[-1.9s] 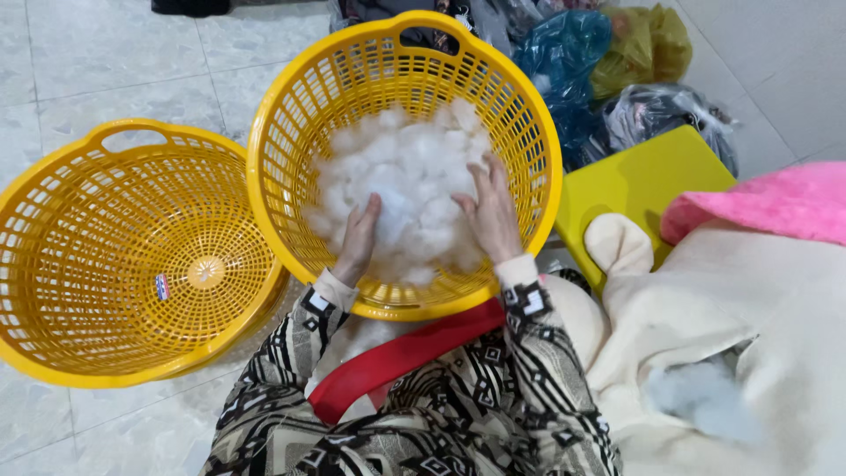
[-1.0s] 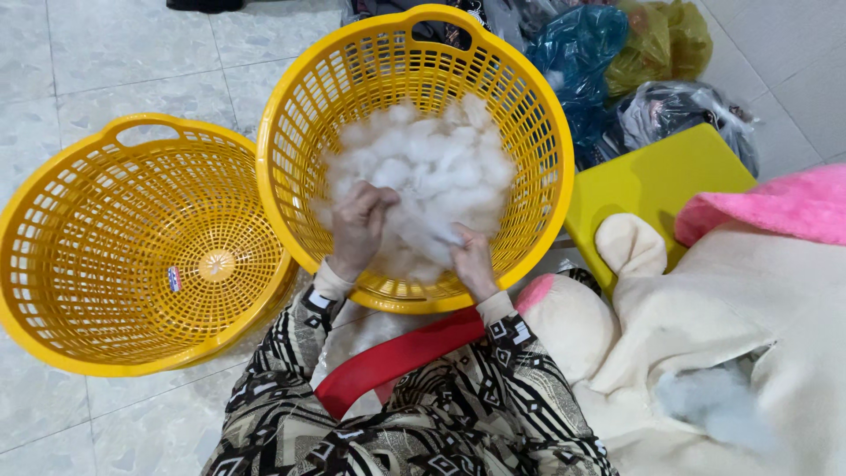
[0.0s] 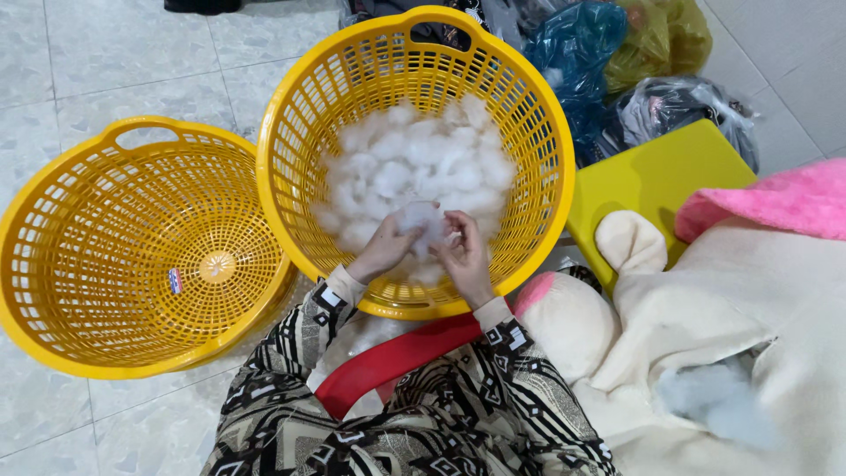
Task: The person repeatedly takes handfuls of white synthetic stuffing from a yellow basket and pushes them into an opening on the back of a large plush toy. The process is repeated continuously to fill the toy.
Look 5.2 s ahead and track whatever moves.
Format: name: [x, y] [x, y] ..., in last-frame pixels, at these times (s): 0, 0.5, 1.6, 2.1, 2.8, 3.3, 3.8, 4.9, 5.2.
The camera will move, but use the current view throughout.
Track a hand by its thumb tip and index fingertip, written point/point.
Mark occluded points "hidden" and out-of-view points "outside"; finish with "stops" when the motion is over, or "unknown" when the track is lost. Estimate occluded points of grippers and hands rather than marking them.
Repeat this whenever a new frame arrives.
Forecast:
clump of white stuffing: [422, 226] [647, 195] [423, 226] [449, 219] [538, 186] hidden hidden hidden hidden
clump of white stuffing: hidden hidden hidden hidden hidden hidden hidden [717, 414] [760, 413]
left hand: [426, 229]/[434, 202] [407, 218]/[411, 220] [404, 210]/[404, 207] [365, 211]/[338, 158] [426, 256]/[423, 251] [415, 264]/[424, 255] [391, 264]/[415, 224] [698, 403]/[742, 400] [732, 383]/[786, 393]
right hand: [438, 250]/[446, 220] [639, 215]/[658, 201] [434, 246]/[427, 231] [447, 227]/[450, 216] [543, 186]/[542, 185] [453, 263]/[460, 233] [451, 289]/[457, 267] outside [750, 475]/outside

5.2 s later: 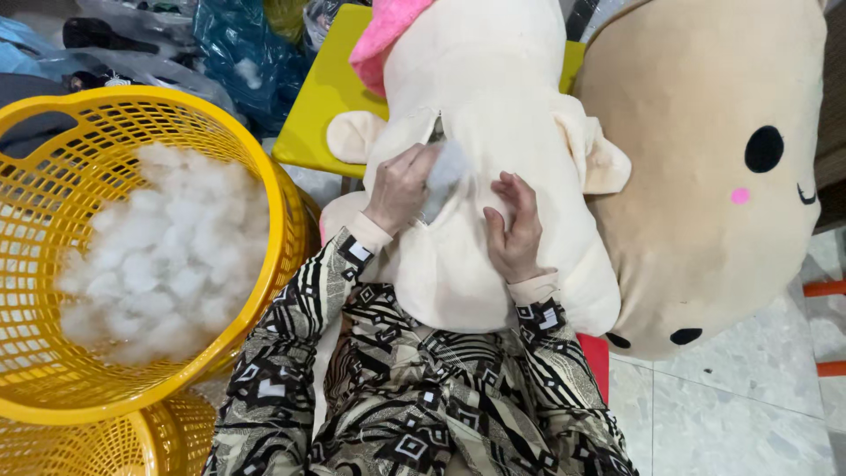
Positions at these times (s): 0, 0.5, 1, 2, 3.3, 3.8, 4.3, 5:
clump of white stuffing: [448, 169] [489, 140] [449, 178] [670, 106] [169, 301] [114, 306] [130, 309] [138, 295]
left hand: [422, 170]/[439, 144] [481, 146]/[480, 121] [476, 225]/[457, 154] [464, 232]/[429, 155] [173, 293]/[173, 280] [116, 306]/[105, 297] [132, 306]/[93, 298] [105, 318]/[112, 289]
right hand: [490, 207]/[514, 175] [451, 209]/[529, 134] [464, 186]/[459, 171] [702, 72]/[717, 50] [134, 215]/[108, 221] [199, 266]/[164, 237] [173, 284]/[164, 282] [145, 335]/[117, 265]

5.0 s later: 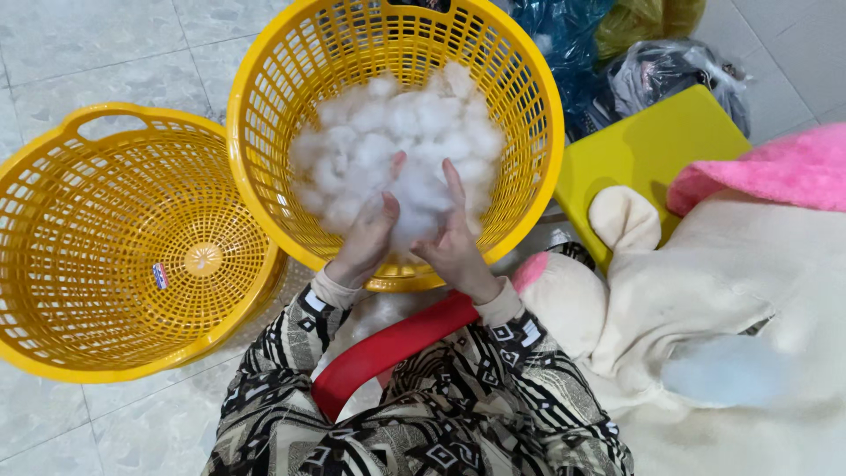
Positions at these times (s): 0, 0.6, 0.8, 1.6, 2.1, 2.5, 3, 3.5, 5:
clump of white stuffing: [420, 198] [284, 122] [464, 201] [474, 209] [455, 212] [524, 202] hidden hidden hidden
large wad of white stuffing: hidden hidden hidden hidden hidden hidden hidden [720, 358] outside
left hand: [386, 191]/[393, 162] [345, 129]/[338, 98] [399, 101]/[391, 32] [321, 142]/[339, 110] [412, 232]/[411, 195] [353, 203]/[357, 193] [414, 229]/[426, 185] [638, 384]/[677, 277] [699, 411]/[739, 389]
right hand: [406, 239]/[441, 170] [442, 224]/[447, 206] [459, 215]/[469, 186] [470, 209]/[470, 200] [459, 221]/[464, 207] [528, 201]/[515, 200] [488, 301]/[499, 240] [670, 373]/[810, 347] outside

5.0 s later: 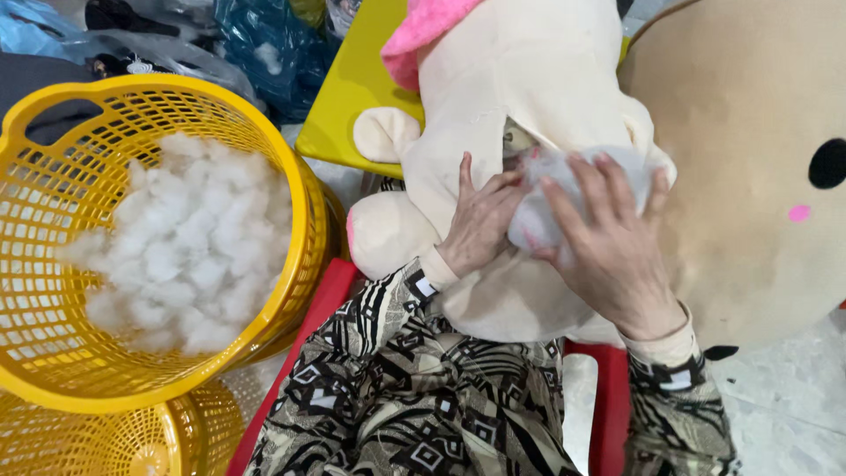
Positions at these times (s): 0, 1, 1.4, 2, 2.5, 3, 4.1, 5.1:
large wad of white stuffing: [575, 196] outside [481, 127] [208, 277] [209, 291] [123, 342] [235, 283] [206, 295]
left hand: [527, 228]/[527, 191] [495, 218]/[496, 176] [386, 224]/[365, 141] [226, 278]/[211, 258] [214, 295]/[203, 279] [111, 344]/[112, 330] outside [223, 303]/[198, 285]
right hand: [570, 233]/[565, 187] [773, 212]/[823, 176] [501, 129]/[511, 79] [239, 279]/[223, 245] [207, 232]/[209, 233] [267, 245]/[225, 238] [248, 280]/[241, 270] [236, 288]/[215, 263]

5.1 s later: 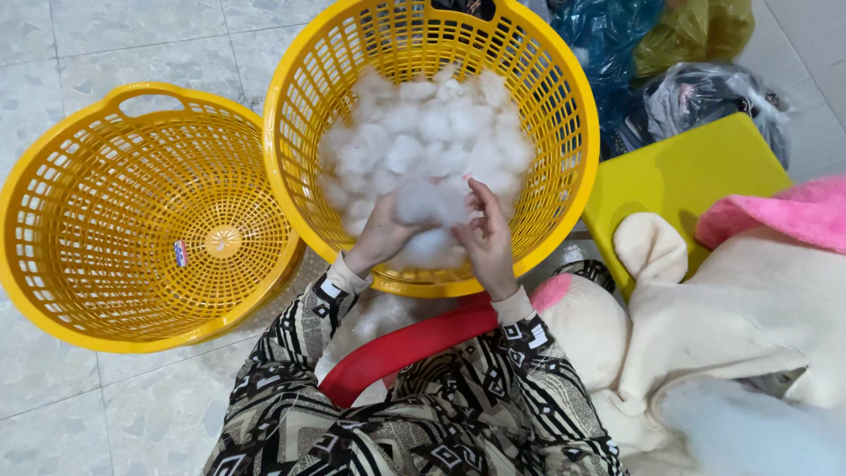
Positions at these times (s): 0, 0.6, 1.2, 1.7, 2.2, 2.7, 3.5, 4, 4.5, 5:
large wad of white stuffing: [430, 205] [399, 213] [435, 222] [406, 218] [418, 207] [420, 224] [442, 207] [440, 216] [392, 193] [435, 209]
left hand: [433, 223]/[432, 193] [413, 201]/[401, 180] [435, 241]/[428, 209] [406, 229]/[400, 201] [413, 223]/[409, 185] [400, 186]/[407, 181] [444, 223]/[442, 177] [421, 216]/[419, 200] [411, 212]/[411, 203] [425, 215]/[424, 182]
right hand: [454, 225]/[462, 195] [719, 192]/[731, 185] [442, 247]/[453, 188] [779, 207]/[789, 194] [416, 238]/[428, 181] [460, 235]/[442, 210] [448, 222]/[459, 195] [519, 199]/[510, 196] [511, 208]/[510, 157] [430, 228]/[438, 196]

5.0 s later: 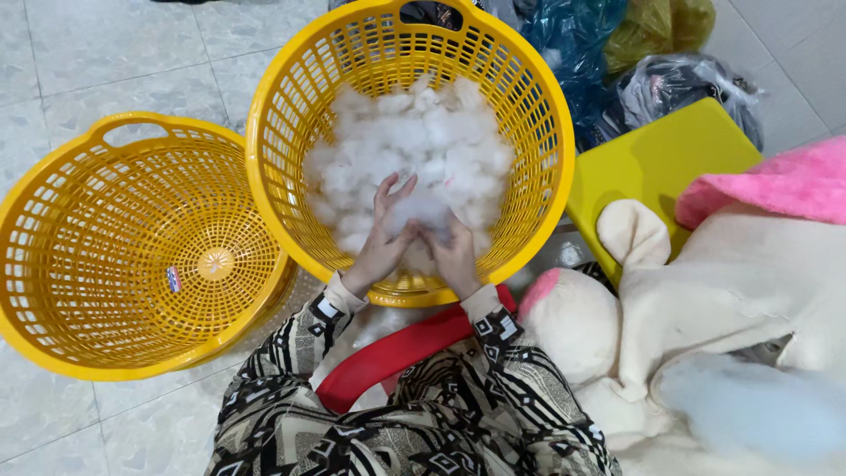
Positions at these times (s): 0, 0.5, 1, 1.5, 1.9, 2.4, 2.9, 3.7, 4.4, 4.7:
large wad of white stuffing: [420, 216] [428, 217] [442, 203] [413, 214] [407, 229] [420, 217] [436, 229] [440, 226] [414, 208] [446, 208]
left hand: [411, 223]/[408, 190] [312, 132]/[297, 117] [423, 206]/[418, 180] [428, 236]/[397, 175] [416, 224]/[418, 214] [404, 217]/[414, 190] [288, 182]/[307, 177] [438, 244]/[445, 201] [367, 180]/[374, 179] [317, 135]/[320, 117]
right hand: [418, 235]/[423, 203] [424, 229]/[426, 216] [432, 227]/[471, 183] [430, 238]/[456, 192] [627, 189]/[625, 186] [422, 246]/[446, 184] [439, 230]/[444, 211] [441, 240]/[466, 187] [439, 227]/[435, 223] [444, 222]/[447, 212]

